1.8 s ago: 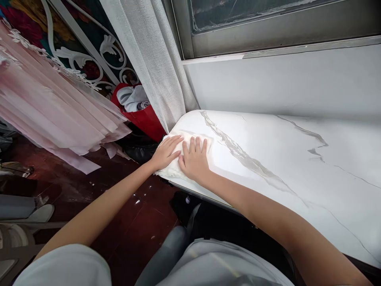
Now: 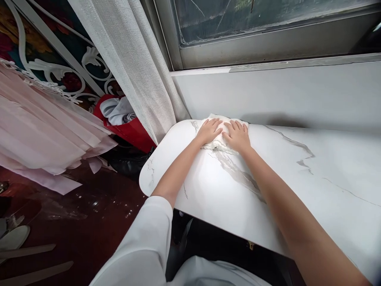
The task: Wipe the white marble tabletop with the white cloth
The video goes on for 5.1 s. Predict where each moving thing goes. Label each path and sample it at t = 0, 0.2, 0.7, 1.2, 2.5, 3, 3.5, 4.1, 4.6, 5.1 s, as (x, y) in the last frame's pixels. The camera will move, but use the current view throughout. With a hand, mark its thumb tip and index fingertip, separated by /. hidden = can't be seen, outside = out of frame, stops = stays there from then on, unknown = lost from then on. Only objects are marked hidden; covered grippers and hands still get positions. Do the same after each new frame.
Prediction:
white cloth: (223, 133) (223, 140) (231, 180) (262, 213) (266, 134) (280, 146) (289, 193) (327, 247) (328, 201) (308, 143)
left hand: (221, 129)/(223, 123) (222, 135)/(224, 128) (231, 174)/(230, 159) (264, 207)/(260, 181) (270, 125)/(268, 121) (282, 138)/(279, 129) (296, 188)/(291, 167) (346, 255)/(329, 210) (340, 195)/(329, 173) (311, 133)/(309, 127)
right hand: (224, 132)/(223, 125) (225, 139)/(225, 130) (235, 181)/(231, 163) (269, 215)/(260, 185) (278, 125)/(269, 121) (289, 138)/(281, 131) (300, 187)/(291, 167) (339, 240)/(335, 205) (344, 195)/(328, 173) (320, 135)/(309, 127)

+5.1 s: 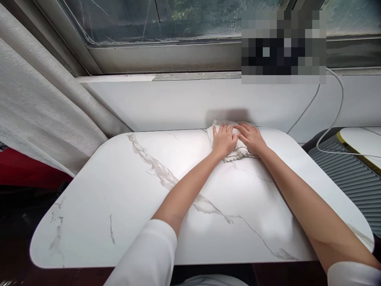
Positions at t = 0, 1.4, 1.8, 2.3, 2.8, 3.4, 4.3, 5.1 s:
white cloth: (234, 141) (275, 192) (302, 215) (301, 198) (276, 147) (274, 141) (291, 174) (276, 209)
left hand: (233, 133)/(232, 127) (282, 190)/(272, 169) (308, 216)/(295, 188) (303, 189)/(295, 169) (281, 142)/(276, 133) (280, 134)/(275, 126) (295, 172)/(289, 156) (285, 209)/(277, 183)
right hand: (239, 134)/(233, 128) (284, 188)/(274, 169) (309, 213)/(297, 188) (305, 185)/(295, 169) (284, 140)/(274, 131) (281, 133)/(275, 125) (297, 171)/(290, 153) (284, 207)/(278, 184)

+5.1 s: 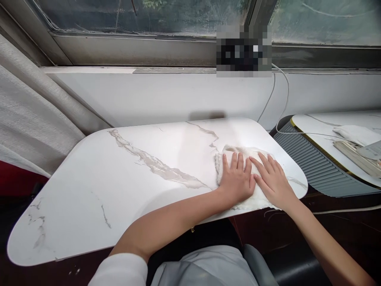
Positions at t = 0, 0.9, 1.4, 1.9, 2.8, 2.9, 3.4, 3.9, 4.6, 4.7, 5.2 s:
white cloth: (249, 178) (221, 133) (216, 128) (211, 132) (202, 180) (199, 188) (185, 203) (178, 168) (164, 133) stops
left hand: (255, 175)/(249, 159) (224, 128)/(223, 122) (217, 122)/(217, 117) (214, 127)/(213, 121) (203, 177)/(204, 160) (199, 182)/(201, 165) (185, 197)/(189, 176) (174, 162)/(177, 151) (160, 124)/(163, 120) stops
right hand: (254, 174)/(250, 159) (226, 129)/(223, 122) (220, 122)/(217, 116) (216, 127)/(214, 120) (207, 177)/(204, 158) (203, 183)/(200, 162) (191, 196)/(186, 174) (180, 162)/(178, 148) (166, 128)/(165, 121) stops

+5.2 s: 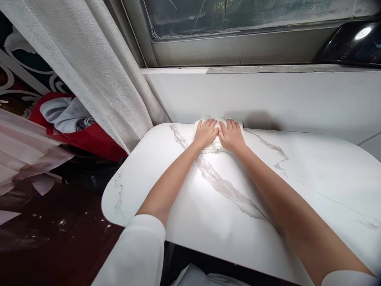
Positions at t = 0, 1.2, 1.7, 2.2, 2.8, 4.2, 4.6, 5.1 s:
white cloth: (218, 135) (175, 214) (164, 207) (173, 149) (171, 131) (143, 183) (133, 203) (147, 179)
left hand: (216, 127)/(217, 122) (170, 206)/(177, 184) (161, 199)/(167, 179) (169, 143)/(172, 135) (169, 125)/(173, 121) (137, 176)/(144, 163) (126, 198)/(136, 179) (140, 171)/(148, 159)
right hand: (220, 131)/(220, 123) (173, 218)/(172, 190) (162, 209)/(163, 184) (171, 146)/(170, 136) (170, 129)/(171, 121) (137, 184)/(142, 165) (126, 207)/(130, 184) (139, 171)/(145, 155)

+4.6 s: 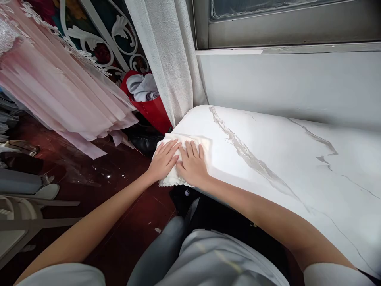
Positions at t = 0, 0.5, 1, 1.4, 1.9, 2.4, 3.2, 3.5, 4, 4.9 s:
white cloth: (181, 160) (190, 146) (204, 120) (211, 113) (213, 114) (211, 144) (222, 154) (228, 131) (238, 116) (241, 140)
left hand: (177, 155)/(182, 144) (185, 139)/(190, 131) (202, 114)/(207, 110) (209, 105)/(215, 103) (211, 109)/(215, 105) (209, 138)/(211, 130) (220, 147)/(220, 138) (227, 124)/(229, 118) (237, 110)/(240, 105) (240, 133)/(243, 126)
right hand: (178, 160)/(180, 146) (186, 138)/(190, 127) (203, 113)/(205, 107) (212, 105)/(215, 100) (213, 109)/(216, 103) (212, 138)/(211, 128) (225, 149)/(220, 137) (230, 125)/(229, 116) (241, 111)/(240, 104) (244, 136)/(244, 125)

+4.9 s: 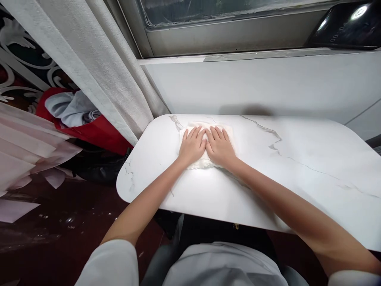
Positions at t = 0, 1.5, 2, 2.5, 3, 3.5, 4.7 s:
white cloth: (206, 146) (232, 129) (236, 122) (244, 133) (269, 182) (291, 202) (282, 125)
left hand: (203, 139)/(205, 131) (231, 122)/(232, 116) (235, 114)/(236, 110) (244, 126)/(243, 119) (269, 175)/(266, 157) (296, 195)/(292, 174) (286, 115)/(284, 114)
right hand: (207, 142)/(206, 130) (235, 125)/(231, 116) (240, 117)/(235, 110) (248, 129)/(243, 120) (272, 180)/(266, 156) (296, 202)/(298, 172) (289, 118)/(281, 111)

